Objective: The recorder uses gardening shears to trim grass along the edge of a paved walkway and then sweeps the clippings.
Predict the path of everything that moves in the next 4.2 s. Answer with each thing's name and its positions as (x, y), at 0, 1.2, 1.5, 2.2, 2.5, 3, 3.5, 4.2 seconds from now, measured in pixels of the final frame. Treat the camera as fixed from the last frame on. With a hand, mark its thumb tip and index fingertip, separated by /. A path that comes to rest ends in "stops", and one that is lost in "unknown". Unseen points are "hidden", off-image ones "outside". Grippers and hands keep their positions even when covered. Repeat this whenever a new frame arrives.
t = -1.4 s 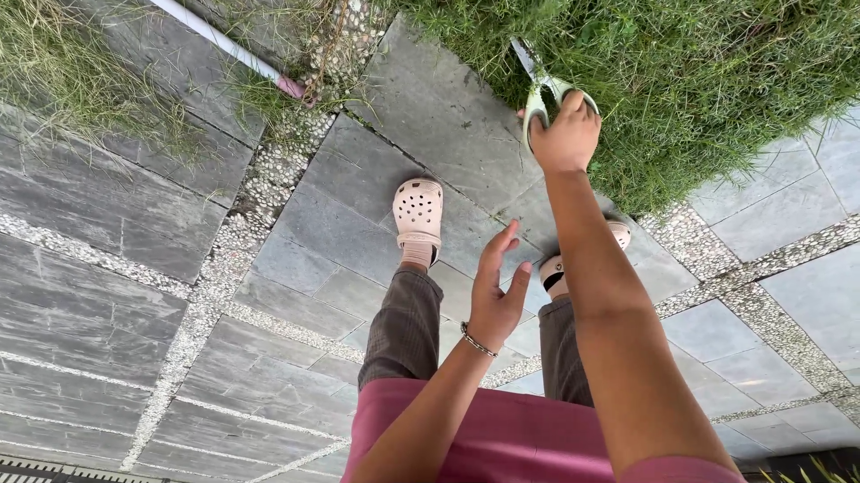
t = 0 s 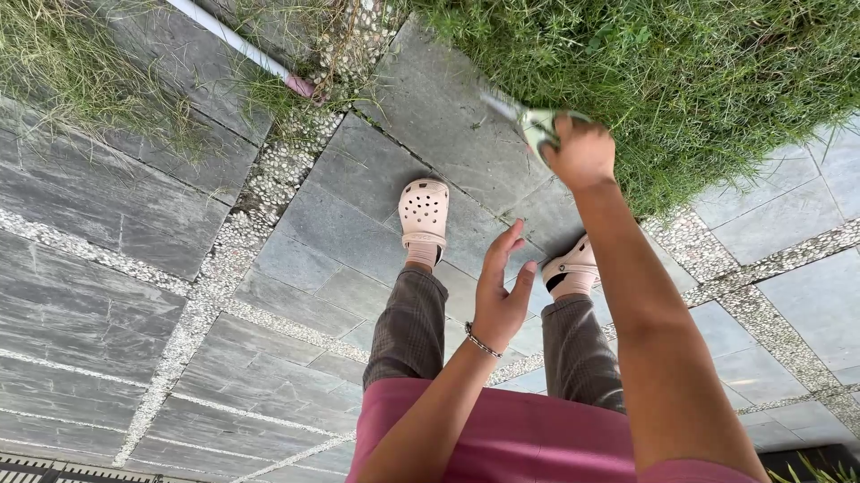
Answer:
pale green garden shears: (531, 121) (555, 75) (568, 118) (557, 126) (601, 132) (544, 144) (534, 137) (552, 148)
right hand: (544, 144)/(562, 121) (549, 111)/(575, 101) (566, 149)/(586, 140) (564, 148)/(579, 134) (593, 162)/(611, 161) (541, 170)/(559, 168) (513, 167)/(551, 162) (526, 166)/(579, 162)

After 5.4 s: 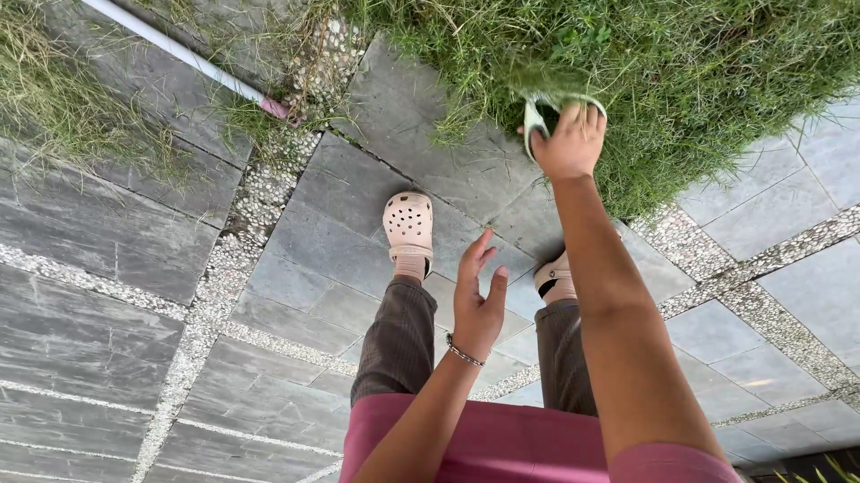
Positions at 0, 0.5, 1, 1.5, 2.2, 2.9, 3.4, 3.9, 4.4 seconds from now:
pale green garden shears: (537, 101) (529, 160) (485, 172) (483, 181) (456, 167) (499, 162) (543, 144) (525, 101) (551, 171)
small clump of grass clippings: (456, 123) (456, 123) (458, 121) (447, 135) (429, 156) stops
left hand: (506, 270)/(488, 235) (496, 266)/(477, 231) (497, 264)/(476, 229) (500, 267)/(480, 231) (494, 266)/(475, 232) (498, 266)/(479, 231) (493, 266)/(473, 233) (490, 267)/(470, 234) (483, 261)/(460, 226)
right hand: (531, 126)/(569, 107) (549, 177)/(561, 158) (476, 181)/(501, 188) (482, 192)/(503, 193) (461, 190)/(479, 188) (490, 164)/(520, 175) (544, 174)/(573, 157) (537, 124)/(557, 109) (546, 194)/(567, 193)

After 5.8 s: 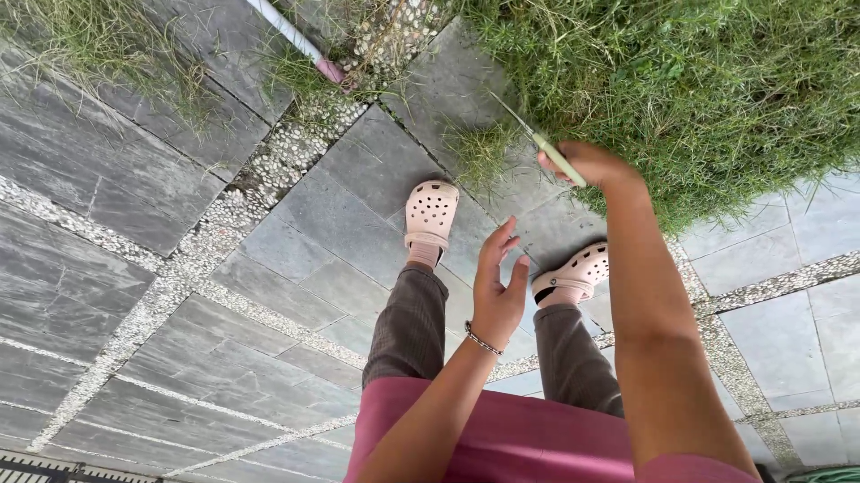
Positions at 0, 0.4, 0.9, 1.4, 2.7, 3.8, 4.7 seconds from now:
pale green garden shears: (540, 141) (513, 111) (497, 175) (492, 205) outside (773, 155) (753, 61)
small clump of grass clippings: (480, 150) (480, 150) (478, 155) (406, 146) stops
left hand: (526, 260)/(512, 224) (517, 258)/(502, 222) (515, 253)/(499, 217) (504, 261)/(488, 229) (750, 436)/(740, 398) (722, 272)/(704, 250) (736, 254)/(706, 231)
right hand: (532, 158)/(556, 176) (508, 119)/(521, 137) (499, 195)/(496, 194) (488, 222)/(489, 224) (859, 385)/(822, 382) (759, 187)/(816, 164) (733, 101)/(784, 79)

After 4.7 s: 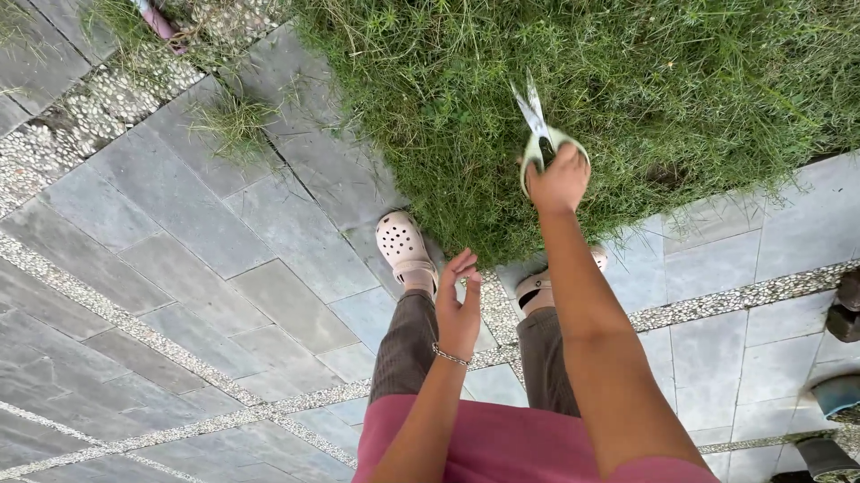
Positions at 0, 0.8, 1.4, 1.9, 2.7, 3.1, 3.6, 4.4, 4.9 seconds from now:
pale green garden shears: (542, 131) (527, 122) (552, 164) (538, 172) (541, 137) (547, 127) (552, 183) (586, 315) (735, 382)
left hand: (479, 274)/(468, 253) (478, 273)/(468, 252) (473, 272)/(465, 252) (472, 276)/(463, 254) (475, 273)/(466, 252) (478, 269)/(469, 247) (472, 276)/(460, 252) (499, 260)/(482, 235) (421, 305)/(434, 284)
right hand: (528, 160)/(560, 151) (530, 152)/(550, 144) (549, 187)/(564, 179) (522, 194)/(555, 196) (538, 168)/(555, 162) (532, 153)/(565, 151) (553, 214)/(567, 206) (595, 359)/(635, 339) (728, 434)/(788, 429)

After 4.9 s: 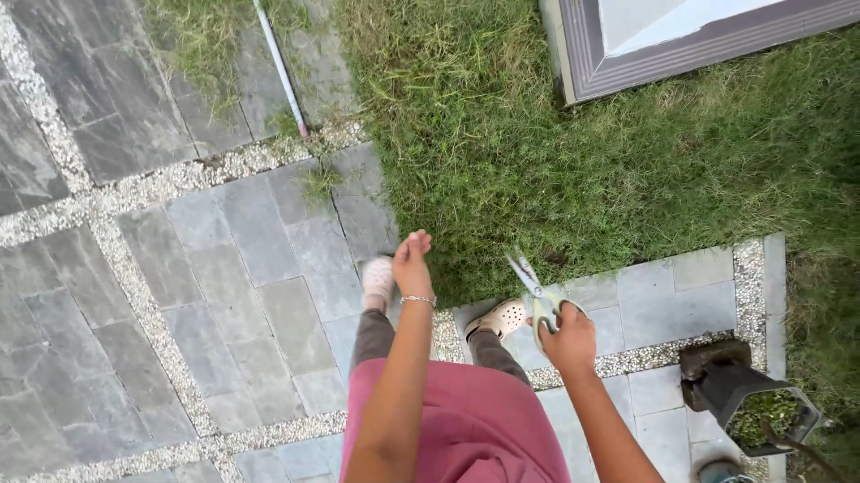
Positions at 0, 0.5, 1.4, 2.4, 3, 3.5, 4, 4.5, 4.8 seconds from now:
pale green garden shears: (539, 294) (451, 275) (261, 188) (229, 166) (207, 63) (210, 66) (223, 94) (201, 52) (188, 65)
white broom with black bristles: (278, 64) (278, 64) (278, 64) (265, 39) outside outside (205, 18) outside (186, 16)
left hand: (415, 236)/(421, 234) (373, 262)/(375, 258) (267, 191)/(271, 184) (231, 167)/(239, 164) (197, 56)/(228, 41) (202, 55)/(237, 62) (215, 79)/(244, 87) (192, 33)/(226, 44) (179, 55)/(211, 65)
right hand: (538, 320)/(559, 315) (436, 289)/(439, 298) (299, 159)/(305, 157) (276, 111)/(291, 109) (251, 154)/(263, 148) (299, 175)/(312, 169) (204, 166)/(197, 155) (244, 145)/(246, 142) (236, 132)/(247, 121)

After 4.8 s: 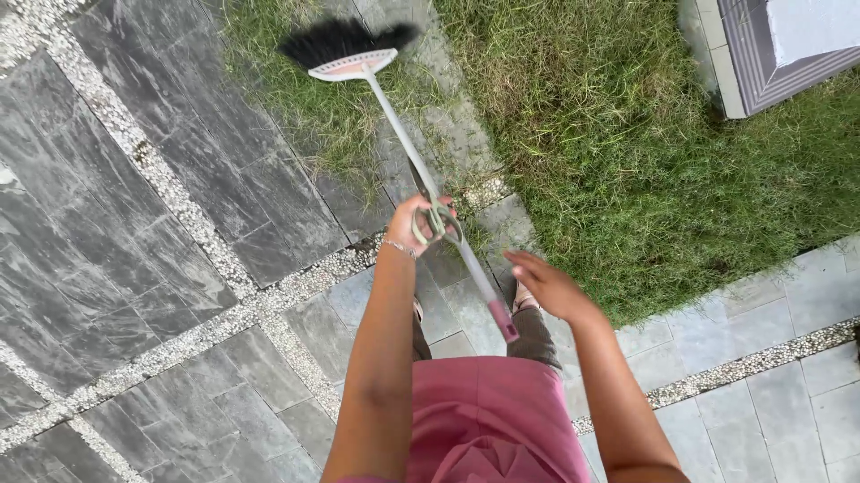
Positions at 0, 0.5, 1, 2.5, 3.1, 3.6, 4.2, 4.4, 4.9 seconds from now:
pale green garden shears: (431, 208) (468, 258) (459, 333) (438, 434) (464, 450) (448, 448) (435, 465) (427, 467) (427, 462)
white broom with black bristles: (415, 161) (455, 183) (724, 373) (568, 465) outside outside outside outside outside
left hand: (428, 203)/(447, 201) (466, 268)/(487, 253) (470, 336)/(481, 320) (442, 434)/(456, 411) (475, 453)/(485, 429) (457, 457)/(468, 429) (441, 475)/(453, 444) (433, 473)/(444, 446) (432, 466)/(441, 444)
right hand: (514, 270)/(507, 251) (494, 322)/(505, 296) (590, 369)/(610, 364) (525, 408)/(527, 406) (517, 434)/(518, 427) outside/(522, 472) outside (476, 460)/(482, 451) outside/(496, 474)

